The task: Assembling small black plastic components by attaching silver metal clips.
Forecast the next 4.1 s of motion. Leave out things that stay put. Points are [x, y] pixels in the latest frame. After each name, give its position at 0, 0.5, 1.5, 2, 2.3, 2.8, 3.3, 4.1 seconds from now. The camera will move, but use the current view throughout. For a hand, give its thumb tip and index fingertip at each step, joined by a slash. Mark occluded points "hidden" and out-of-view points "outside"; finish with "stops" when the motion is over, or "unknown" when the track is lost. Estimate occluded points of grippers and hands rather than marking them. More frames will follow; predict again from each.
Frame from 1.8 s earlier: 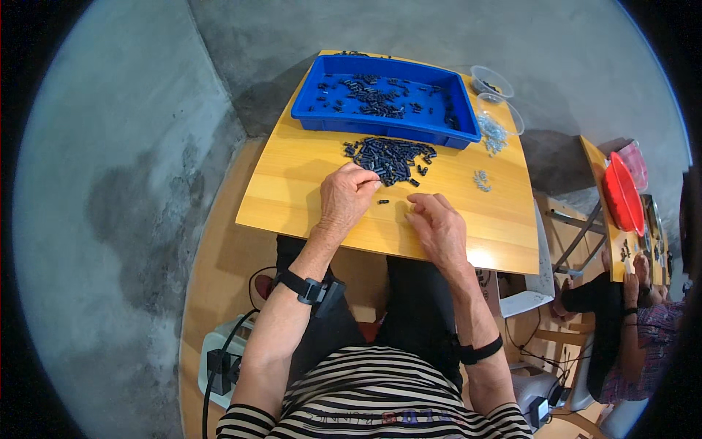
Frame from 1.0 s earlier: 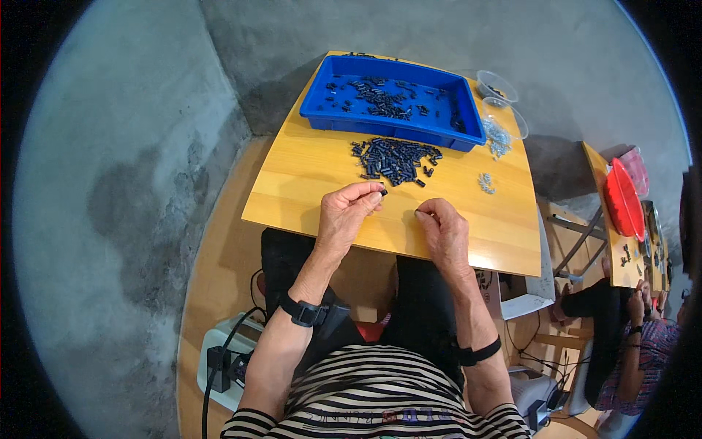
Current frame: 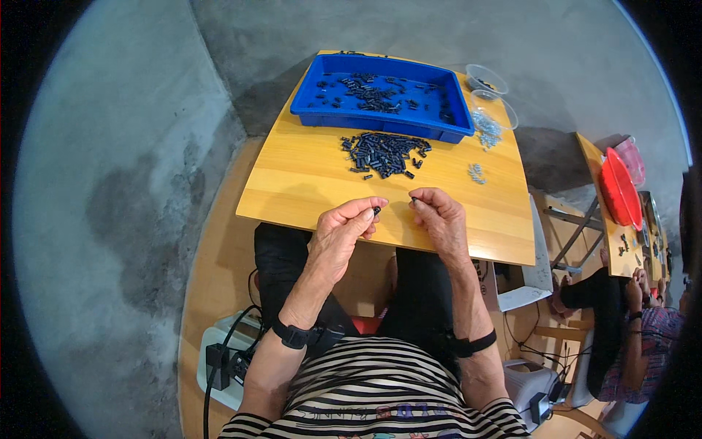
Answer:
small black plastic tube: [376, 210] [377, 216] [381, 188] [384, 188] stops
small black plastic insert with metal end: [414, 200] [423, 194] stops
left hand: [371, 211]/[382, 202] [374, 219]/[379, 211] [379, 193]/[381, 184] [379, 194]/[382, 187] [380, 194]/[384, 188] stops
right hand: [415, 204]/[412, 197] [426, 198]/[424, 191] [426, 199]/[431, 182] [429, 198]/[433, 183] [428, 196]/[432, 182] [428, 196]/[433, 183] [488, 172]/[489, 169] [484, 173]/[486, 173]

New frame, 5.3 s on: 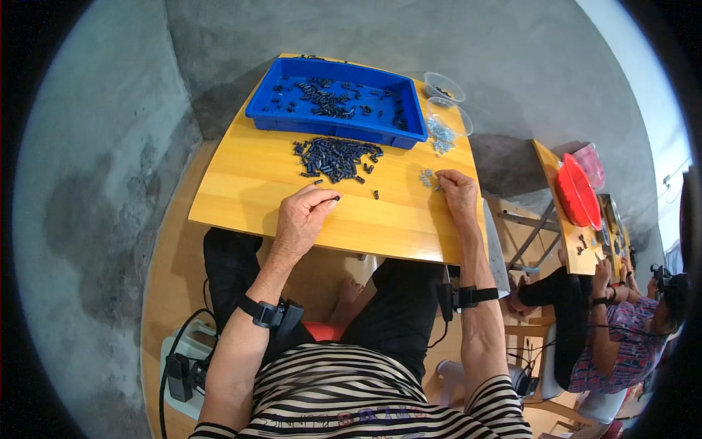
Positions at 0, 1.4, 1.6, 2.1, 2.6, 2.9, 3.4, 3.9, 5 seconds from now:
small black plastic tube: [337, 198] [328, 250] [329, 254] [329, 257] [327, 264] [332, 268] stops
small silver metal clip: hidden [346, 245] [347, 246] [342, 249] [347, 252] [337, 264] [334, 267] hidden hidden
left hand: [332, 202]/[335, 196] [321, 257]/[327, 246] [322, 260]/[327, 251] [323, 263]/[328, 255] [317, 268]/[324, 262] [321, 273]/[328, 264] [323, 277]/[330, 268] [326, 275]/[331, 266] [320, 274]/[327, 267]
right hand: [440, 179]/[438, 176] [355, 237]/[345, 238] [354, 240]/[343, 242] [350, 244]/[338, 241] [352, 250]/[343, 247] [343, 260]/[337, 251] [339, 263]/[337, 260] [337, 264]/[335, 261] [329, 283]/[329, 262]

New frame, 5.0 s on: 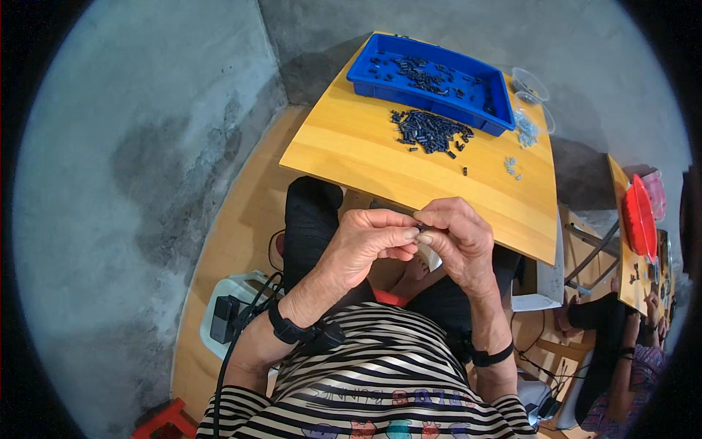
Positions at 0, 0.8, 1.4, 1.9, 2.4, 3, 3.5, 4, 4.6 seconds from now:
left hand: [409, 229]/[416, 225] [412, 233]/[419, 227] [416, 235]/[419, 233] [422, 236]/[425, 235] [417, 241]/[415, 247] [420, 236]/[424, 237] [417, 237]/[421, 241] [415, 232]/[420, 232] [421, 236]/[425, 233]
right hand: [417, 239]/[422, 218] [413, 242]/[423, 220] [417, 240]/[422, 220] [430, 227]/[427, 227] [426, 228]/[429, 229] [431, 226]/[429, 225] [425, 230]/[426, 229] [424, 233]/[422, 225] [437, 229]/[428, 222]

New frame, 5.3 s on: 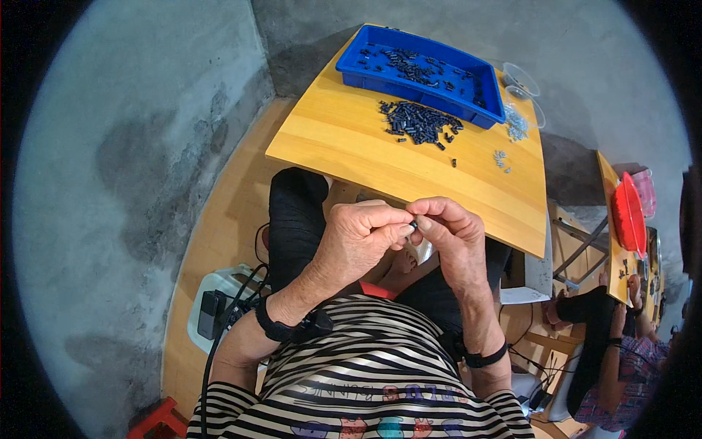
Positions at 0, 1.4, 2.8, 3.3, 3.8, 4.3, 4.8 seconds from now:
small black plastic tube: [414, 224] [406, 220] [384, 218] [382, 217] [387, 221] [392, 221] [388, 216]
small black plastic insert with metal end: [454, 162] [454, 162] [454, 162] [453, 171] [395, 211] [392, 212] [387, 208]
left hand: [406, 228]/[412, 222] [401, 222]/[405, 215] [378, 222]/[384, 216] stops
right hand: [419, 221]/[412, 207] [412, 220]/[405, 205] [466, 163]/[470, 159] [456, 168]/[453, 168] [411, 208]/[402, 199] [408, 210]/[396, 201] [395, 209]/[391, 202]

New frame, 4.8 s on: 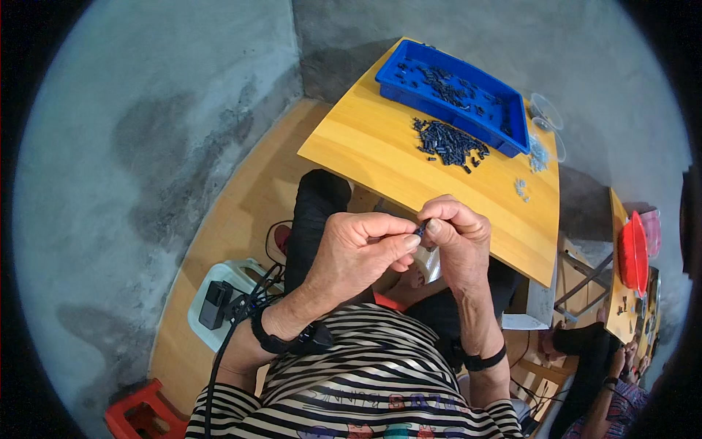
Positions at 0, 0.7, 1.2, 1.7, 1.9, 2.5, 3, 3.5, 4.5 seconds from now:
small black plastic tube: [418, 232] [412, 223] [415, 221] [416, 224] [417, 229] [422, 232] [429, 231] [428, 232] [434, 239]
left hand: [413, 238]/[416, 232] [408, 228]/[413, 222] [409, 227]/[414, 221] [407, 229]/[415, 226] [408, 226]/[417, 229] [414, 227]/[417, 240] [420, 234]/[419, 239] [420, 236]/[419, 233] [434, 250]/[430, 236]
right hand: [426, 226]/[423, 218] [417, 221]/[416, 212] [417, 228]/[418, 211] [400, 242]/[413, 213] [402, 241]/[416, 212] [408, 245]/[418, 214] [405, 244]/[420, 213] [404, 245]/[419, 214] [446, 234]/[426, 225]

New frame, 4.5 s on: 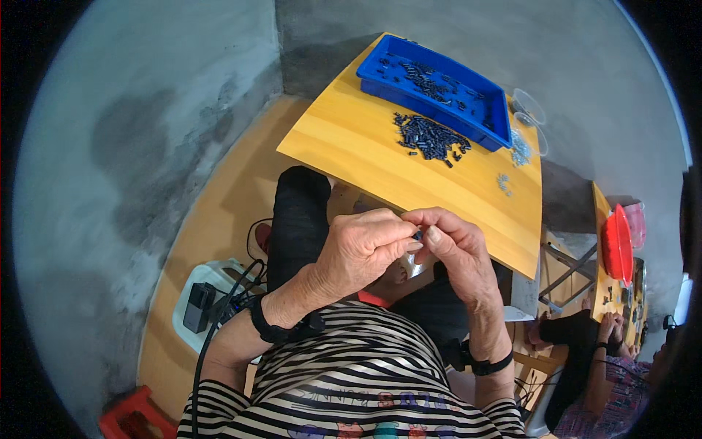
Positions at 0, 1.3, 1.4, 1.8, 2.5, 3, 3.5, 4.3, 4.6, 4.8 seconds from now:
small black plastic tube: [417, 235] hidden hidden [436, 202] [434, 203] [435, 202] [437, 201] [437, 204] hidden hidden
left hand: [417, 246]/[412, 232] [436, 206]/[435, 201] [436, 206]/[434, 202] [432, 204]/[433, 201] [431, 203]/[428, 203] stops
right hand: [429, 230]/[408, 221] [445, 198]/[443, 191] [443, 199]/[441, 192] [439, 201]/[439, 194] [436, 198]/[436, 193] [435, 199]/[436, 197] [442, 192]/[439, 193] [444, 131]/[421, 140] [438, 134]/[416, 146] [431, 139]/[413, 150]

